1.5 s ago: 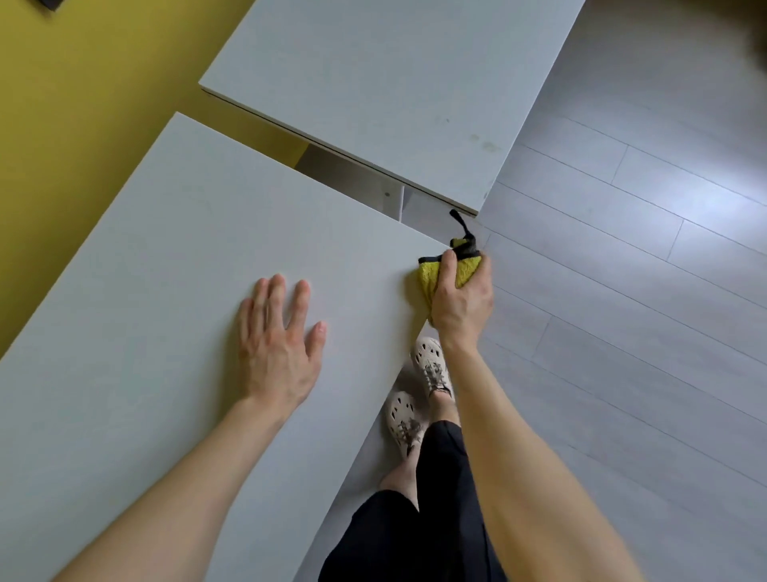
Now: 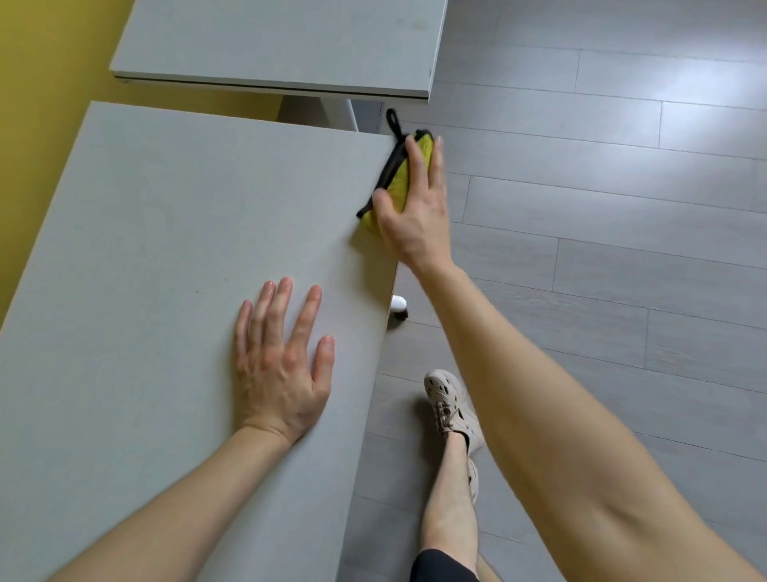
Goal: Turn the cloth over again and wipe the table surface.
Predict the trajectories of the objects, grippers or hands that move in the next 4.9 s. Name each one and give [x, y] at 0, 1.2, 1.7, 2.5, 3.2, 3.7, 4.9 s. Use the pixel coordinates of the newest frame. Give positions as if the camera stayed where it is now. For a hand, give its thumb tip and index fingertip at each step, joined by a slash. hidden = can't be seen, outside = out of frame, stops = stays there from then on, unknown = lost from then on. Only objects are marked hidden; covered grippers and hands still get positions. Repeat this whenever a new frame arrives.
yellow cloth with black trim: [398, 180] [390, 232] [400, 212] [342, 485] [333, 517] outside outside
left hand: [322, 330]/[308, 284] [319, 328]/[306, 282] [317, 326]/[307, 280] [309, 355]/[308, 310] [261, 567]/[255, 512] [260, 565]/[252, 513] [256, 580]/[247, 542]
right hand: [380, 190]/[413, 135] [376, 243]/[414, 190] [379, 226]/[433, 172] [317, 491]/[353, 427] [308, 522]/[345, 453] outside outside

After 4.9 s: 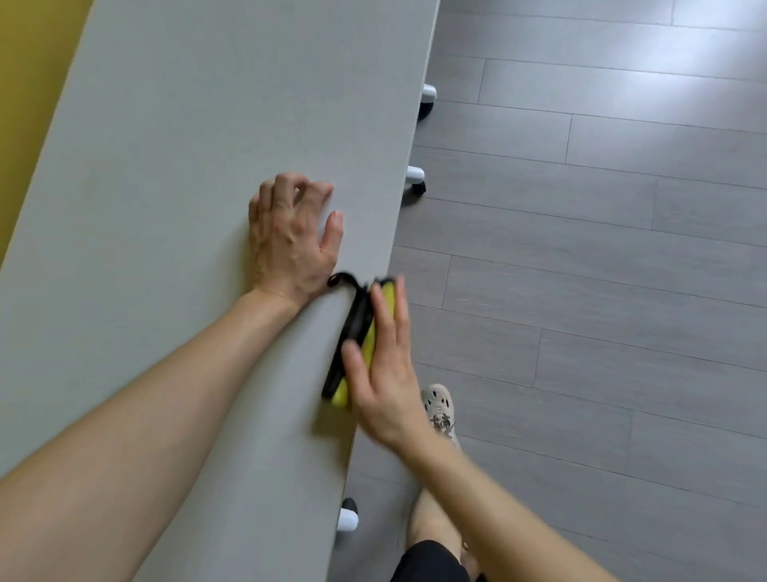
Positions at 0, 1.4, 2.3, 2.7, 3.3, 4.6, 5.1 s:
yellow cloth with black trim: [362, 340] [368, 324] outside [336, 487] [328, 510] outside outside
left hand: [331, 210]/[321, 186] [299, 456]/[294, 408] [272, 544]/[284, 494] outside outside outside outside
right hand: [344, 339]/[369, 279] [354, 330]/[378, 269] outside [317, 503]/[348, 442] [312, 525]/[342, 465] outside outside

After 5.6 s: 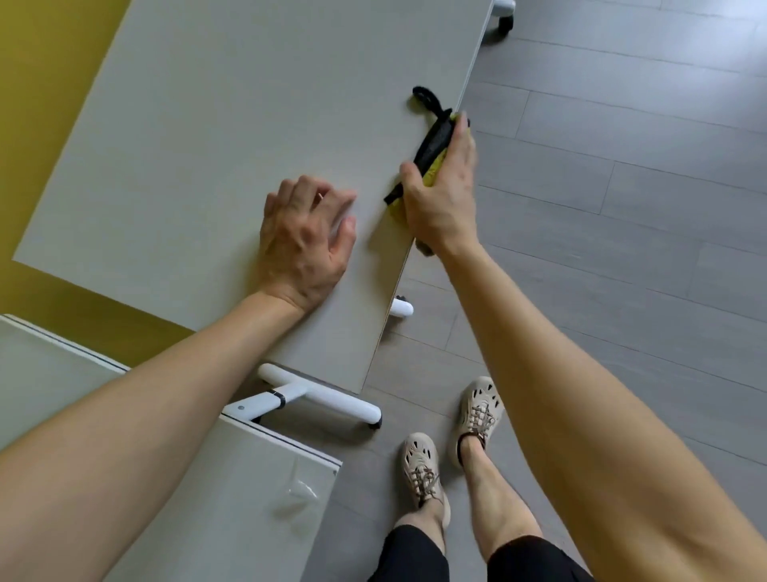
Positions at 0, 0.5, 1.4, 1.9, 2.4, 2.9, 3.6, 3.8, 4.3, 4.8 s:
yellow cloth with black trim: [427, 162] [409, 226] [485, 396] [231, 296] [170, 309] [106, 288] [84, 279] [36, 253] [44, 253] [96, 267]
left hand: [348, 214]/[346, 192] [320, 325]/[313, 253] [333, 329]/[325, 278] [226, 259]/[233, 246] [219, 312]/[156, 303] [118, 276]/[61, 312] [98, 268]/[55, 284] [40, 246]/[2, 264] [47, 245]/[11, 264] [99, 265]/[61, 285]
right hand: [411, 161]/[467, 112] [390, 227]/[448, 183] [465, 399]/[480, 333] [225, 295]/[226, 297] [165, 216]/[150, 202] [141, 227]/[108, 224] [142, 230]/[113, 216] [146, 227]/[116, 213] [147, 223]/[112, 208] [160, 250]/[113, 234]

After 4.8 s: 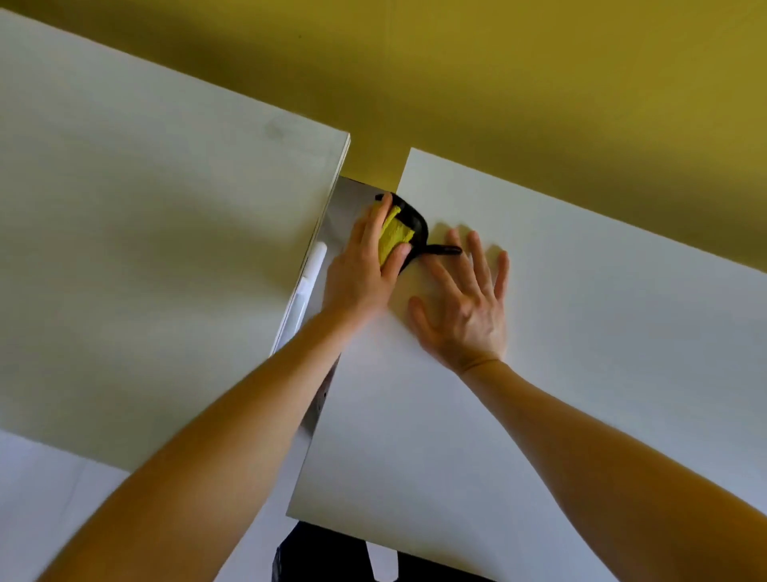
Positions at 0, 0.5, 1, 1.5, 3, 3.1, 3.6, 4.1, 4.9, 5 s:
yellow cloth with black trim: [399, 233] [372, 314] [342, 407] [347, 399] [331, 419] [334, 411] [316, 461] [381, 243] [463, 254] [477, 259]
left hand: [401, 241]/[382, 197] [374, 318]/[354, 275] [345, 418]/[323, 369] [349, 408]/[329, 364] [335, 431]/[317, 382] [338, 417]/[319, 369] [318, 470]/[300, 419] [393, 244]/[371, 200] [417, 249]/[417, 219] [428, 252]/[423, 220]
right hand: [416, 294]/[432, 247] [421, 295]/[427, 252] [391, 416]/[424, 342] [393, 413]/[426, 344] [376, 430]/[407, 354] [377, 429]/[407, 353] [379, 435]/[406, 355] [383, 433]/[401, 362] [439, 257]/[482, 249] [459, 265]/[500, 246]

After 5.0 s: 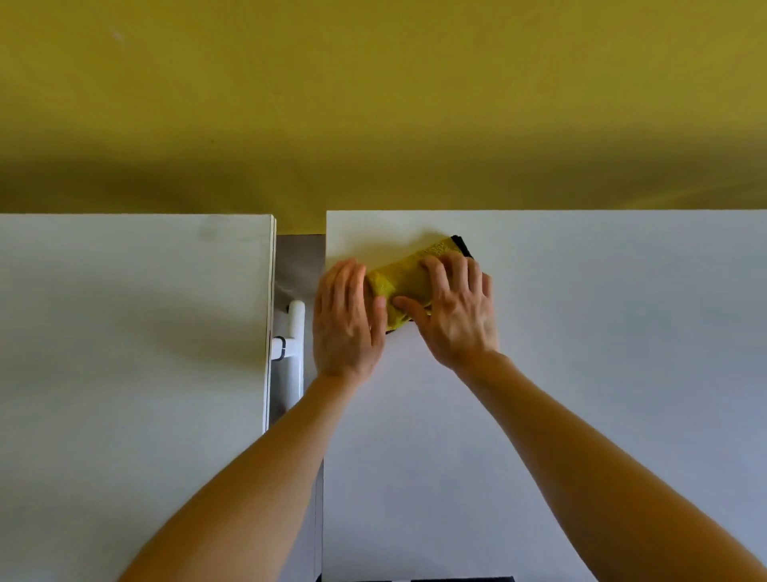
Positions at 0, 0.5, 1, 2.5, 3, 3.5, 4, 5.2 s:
yellow cloth with black trim: [416, 281] [445, 226] [394, 244] [347, 240] [450, 239] [518, 238] [442, 241] [496, 236]
left hand: [371, 290]/[359, 264] [373, 298]/[364, 264] [365, 306]/[348, 274] [359, 319]/[315, 291] [362, 322]/[363, 287] [365, 318]/[366, 285] [365, 319]/[366, 286] [526, 315]/[498, 277]
right hand: [401, 293]/[433, 263] [391, 233]/[422, 213] [351, 228]/[370, 214] [314, 217]/[337, 218] [417, 217]/[436, 214] [489, 212]/[506, 211] [411, 219]/[427, 210] [471, 218]/[478, 215]

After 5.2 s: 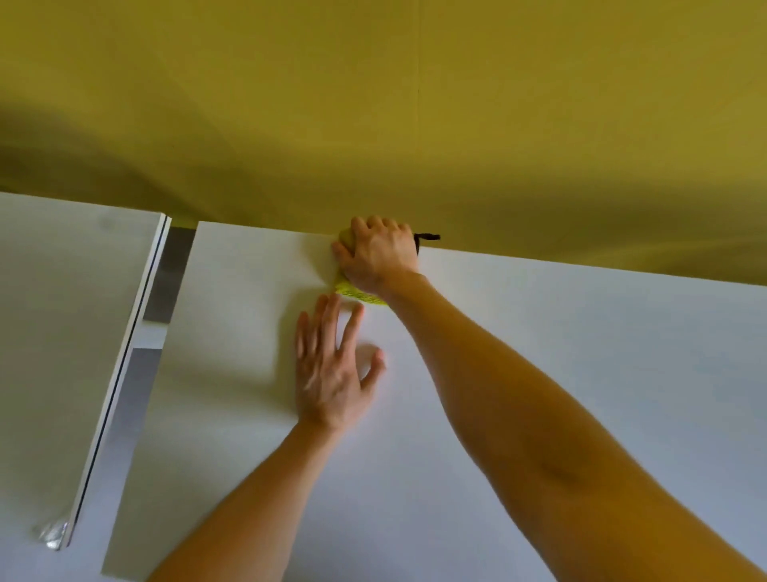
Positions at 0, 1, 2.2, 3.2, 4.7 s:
yellow cloth with black trim: [372, 262] [543, 291] [482, 282] [505, 281] [539, 286]
left hand: [377, 346]/[354, 303] [373, 343]/[349, 303] [376, 344]/[351, 303] [371, 344]/[352, 304] [541, 371]/[529, 325]
right hand: [337, 240]/[359, 239] [513, 255]/[531, 258] [459, 257]/[471, 249] [480, 250]/[498, 257] [514, 257]/[520, 257]

